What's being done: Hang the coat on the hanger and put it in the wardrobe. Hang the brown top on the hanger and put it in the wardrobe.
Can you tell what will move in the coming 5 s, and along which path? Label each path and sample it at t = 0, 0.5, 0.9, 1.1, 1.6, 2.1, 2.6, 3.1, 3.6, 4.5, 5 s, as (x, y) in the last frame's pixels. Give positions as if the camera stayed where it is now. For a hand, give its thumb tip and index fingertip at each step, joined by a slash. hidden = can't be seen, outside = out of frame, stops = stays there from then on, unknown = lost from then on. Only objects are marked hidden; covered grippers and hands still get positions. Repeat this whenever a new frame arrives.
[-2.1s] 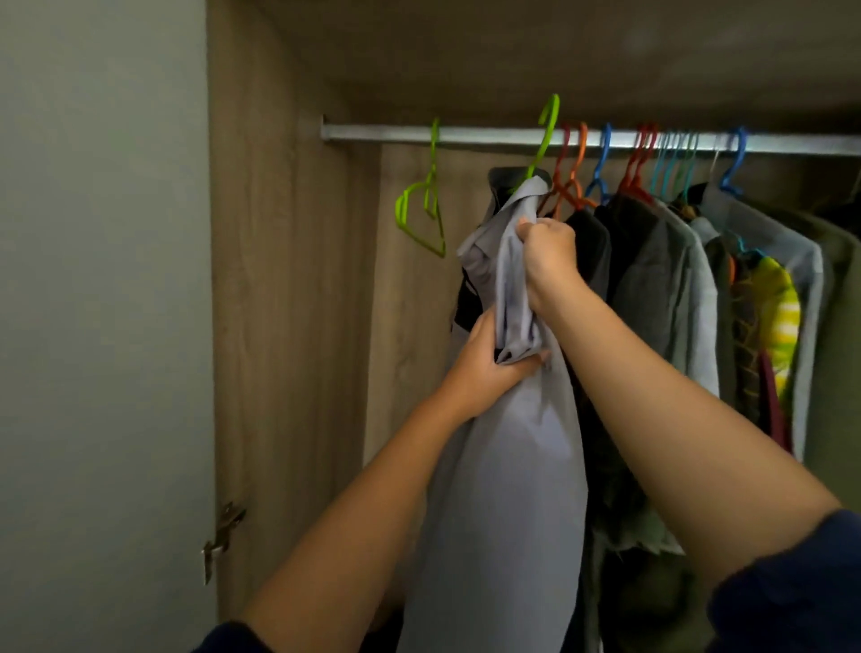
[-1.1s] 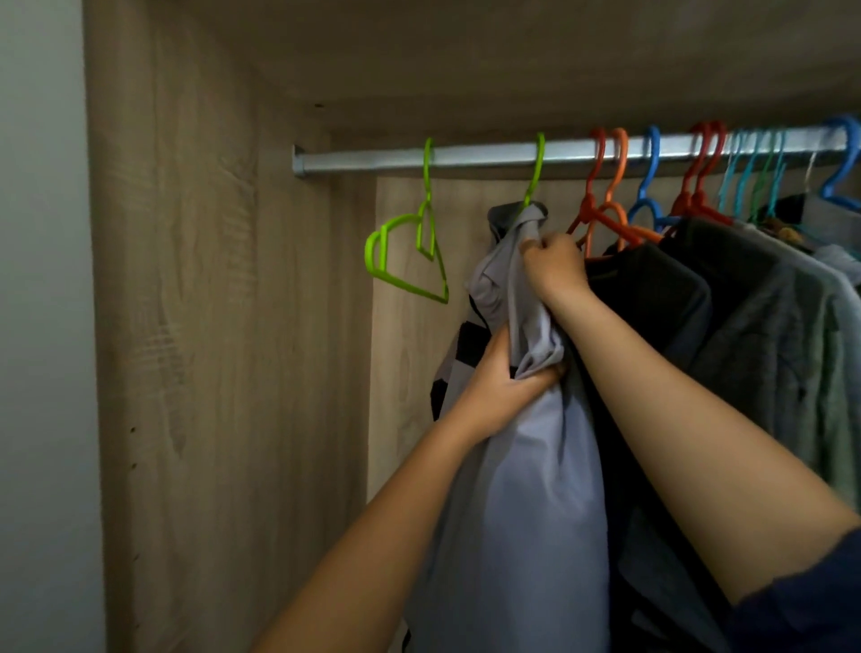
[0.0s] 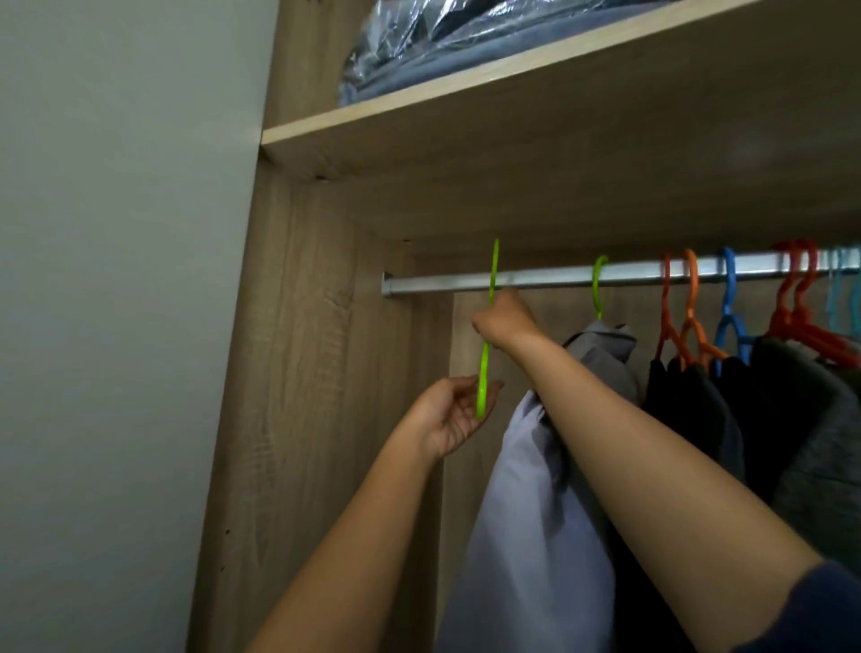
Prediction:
green plastic hanger: (487, 343) (457, 395) (426, 646) outside hidden hidden hidden hidden hidden hidden hidden
left hand: (475, 387)/(489, 385) (441, 445)/(456, 440) outside outside unknown
right hand: (477, 317)/(485, 307) (453, 351)/(463, 349) (412, 602)/(417, 612) outside unknown

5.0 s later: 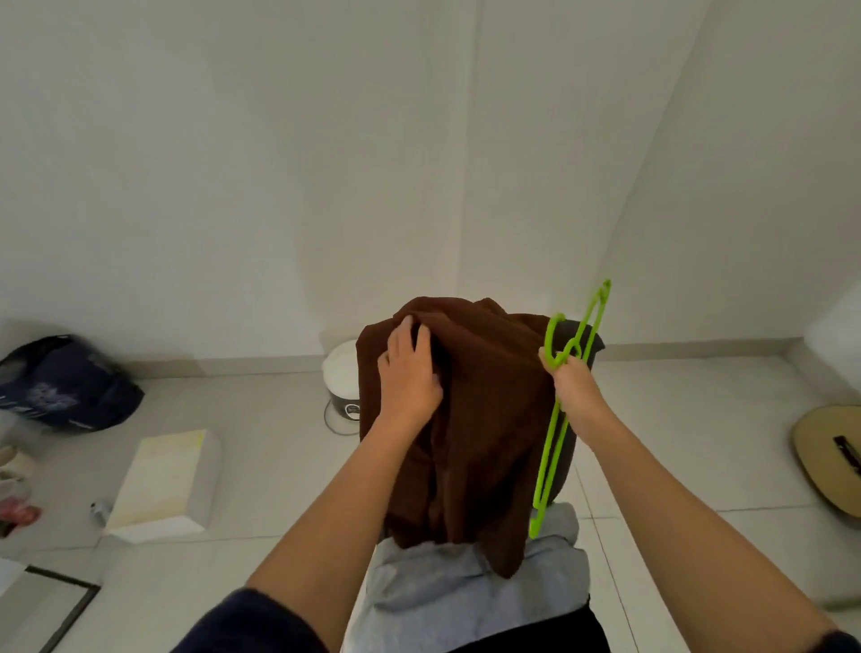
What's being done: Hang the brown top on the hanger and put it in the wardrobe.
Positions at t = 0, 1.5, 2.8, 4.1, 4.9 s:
green plastic hanger: (568, 377) (770, 370) (676, 394) (671, 433) (854, 230)
brown long-sleeved top: (464, 424) (599, 445) (550, 480) (530, 501) (565, 451)
left hand: (436, 371)/(425, 321) (541, 420)/(524, 413) (588, 313)/(580, 319) (516, 358)/(546, 338) (602, 305)/(633, 306)
right hand: (538, 346)/(531, 361) (743, 307)/(733, 311) (601, 376)/(611, 359) (646, 372)/(643, 397) outside

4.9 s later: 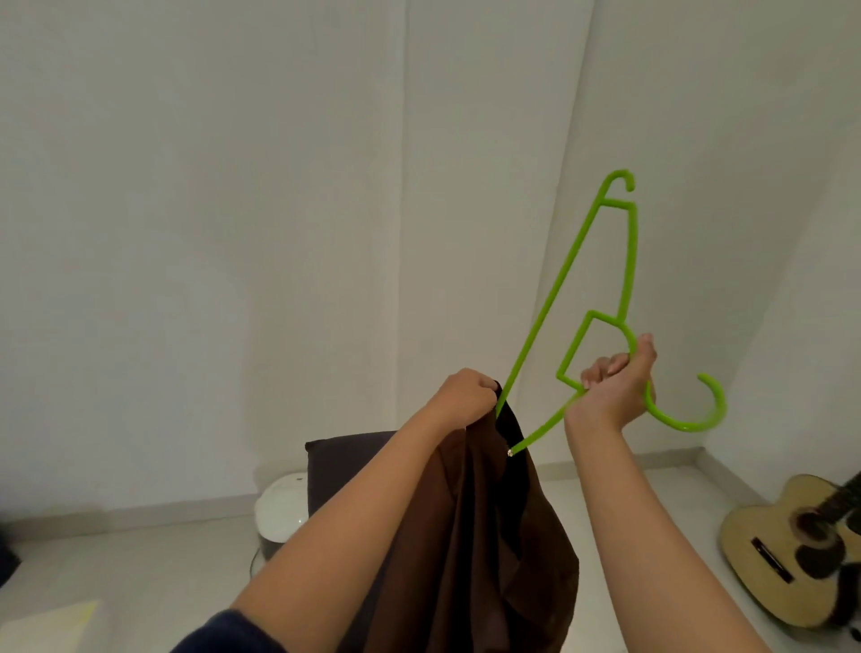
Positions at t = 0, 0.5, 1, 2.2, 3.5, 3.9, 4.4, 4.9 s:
green plastic hanger: (592, 350) (528, 453) (508, 477) (657, 453) hidden hidden hidden outside
brown long-sleeved top: (478, 539) (467, 561) (446, 575) (564, 565) outside hidden hidden outside
left hand: (480, 405)/(500, 404) (411, 398)/(432, 390) (377, 414)/(385, 404) (539, 415)/(542, 418) outside outside outside outside
right hand: (640, 330)/(618, 373) (552, 430)/(563, 472) (519, 461)/(554, 498) (669, 413)/(700, 430) unknown

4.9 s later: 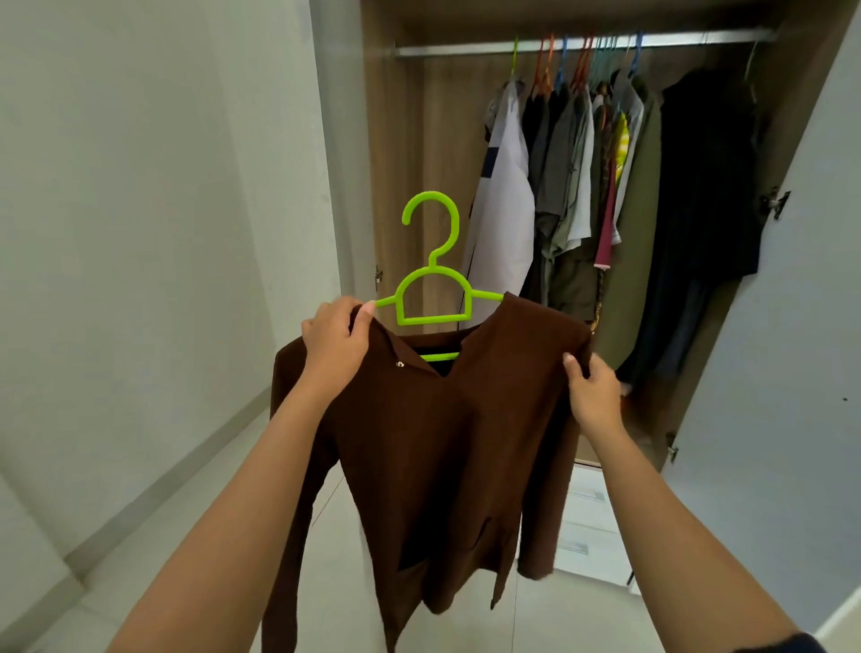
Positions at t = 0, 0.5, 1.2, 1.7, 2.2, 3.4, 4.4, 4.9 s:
green plastic hanger: (433, 299) (412, 305) (513, 327) (579, 341) (571, 351) (517, 305) (491, 321) (532, 307)
brown long-sleeved top: (437, 451) (435, 470) (479, 503) (522, 481) (524, 519) (511, 497) (478, 498) (520, 477)
left hand: (365, 297)/(365, 311) (344, 303)/(346, 317) (372, 354)/(327, 335) (366, 328)/(386, 332) (411, 329)/(422, 330) (428, 301)/(422, 332) (403, 298)/(396, 331) (505, 384)/(461, 347)
right hand: (568, 350)/(566, 352) (562, 332)/(566, 311) (528, 269)/(522, 312) (601, 280)/(610, 335) (591, 289)/(594, 340) (596, 271)/(588, 285) (545, 355)/(545, 354) (571, 326)/(578, 343)

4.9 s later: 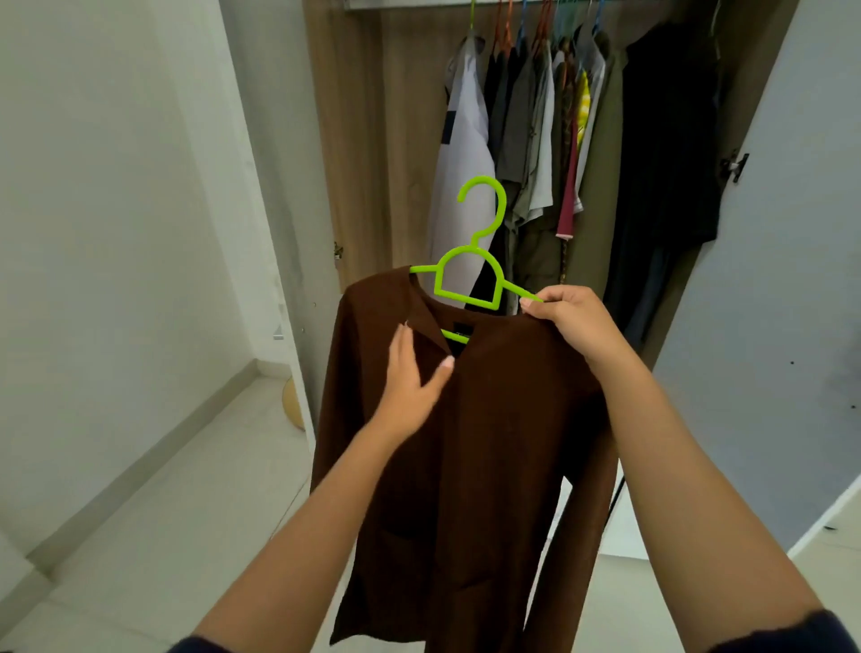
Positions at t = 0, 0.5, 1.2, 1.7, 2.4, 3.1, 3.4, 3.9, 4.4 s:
green plastic hanger: (468, 279) (454, 197) (405, 97) (404, 49) (418, 32) stops
brown long-sleeved top: (457, 458) (470, 350) (399, 244) (405, 184) (422, 154) (425, 173) (424, 187) (418, 204) (418, 204)
left hand: (450, 361)/(407, 324) (545, 371)/(468, 311) (421, 196)/(409, 187) (414, 136)/(406, 124) (423, 110)/(425, 97) (426, 131)/(426, 129) (429, 155)/(425, 149) (545, 164)/(548, 150) outside
right hand: (515, 298)/(520, 316) (472, 230)/(469, 241) (411, 116)/(403, 122) (408, 67)/(403, 75) (418, 48)/(417, 53) (420, 87)/(424, 68) (441, 121)/(445, 99) (601, 126)/(609, 106) outside

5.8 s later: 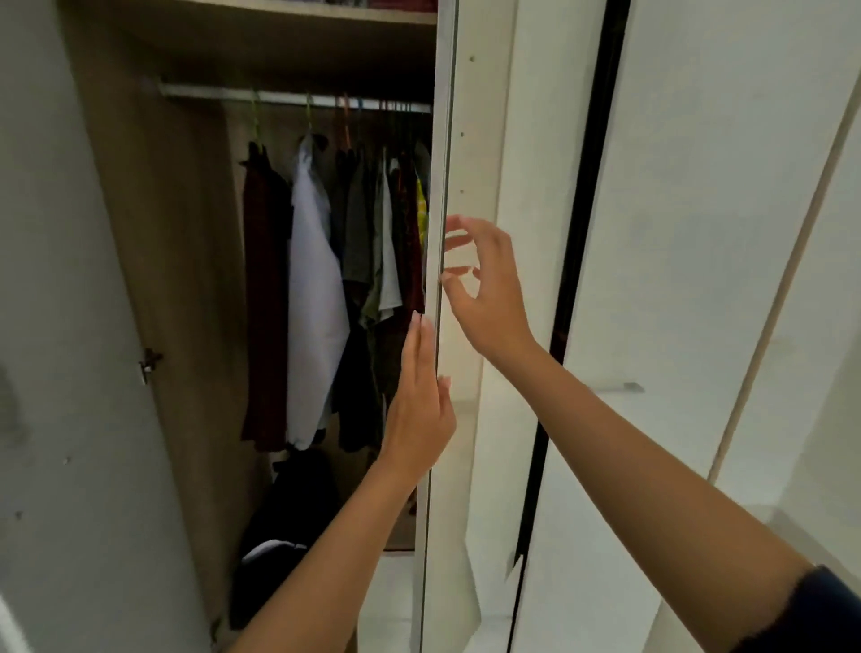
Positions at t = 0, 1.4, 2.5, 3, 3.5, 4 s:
mirrored wardrobe door: (451, 337) (462, 255) (421, 222) stops
plain grey-white wardrobe door: (67, 377) (67, 377) (67, 377) outside outside (142, 230)
left hand: (445, 374)/(422, 316) (371, 258)/(355, 220) (209, 310)/(175, 269) outside outside (214, 288)/(187, 247)
right hand: (453, 273)/(450, 224) (393, 281)/(404, 238) (283, 309)/(282, 260) outside outside (216, 216)/(220, 153)

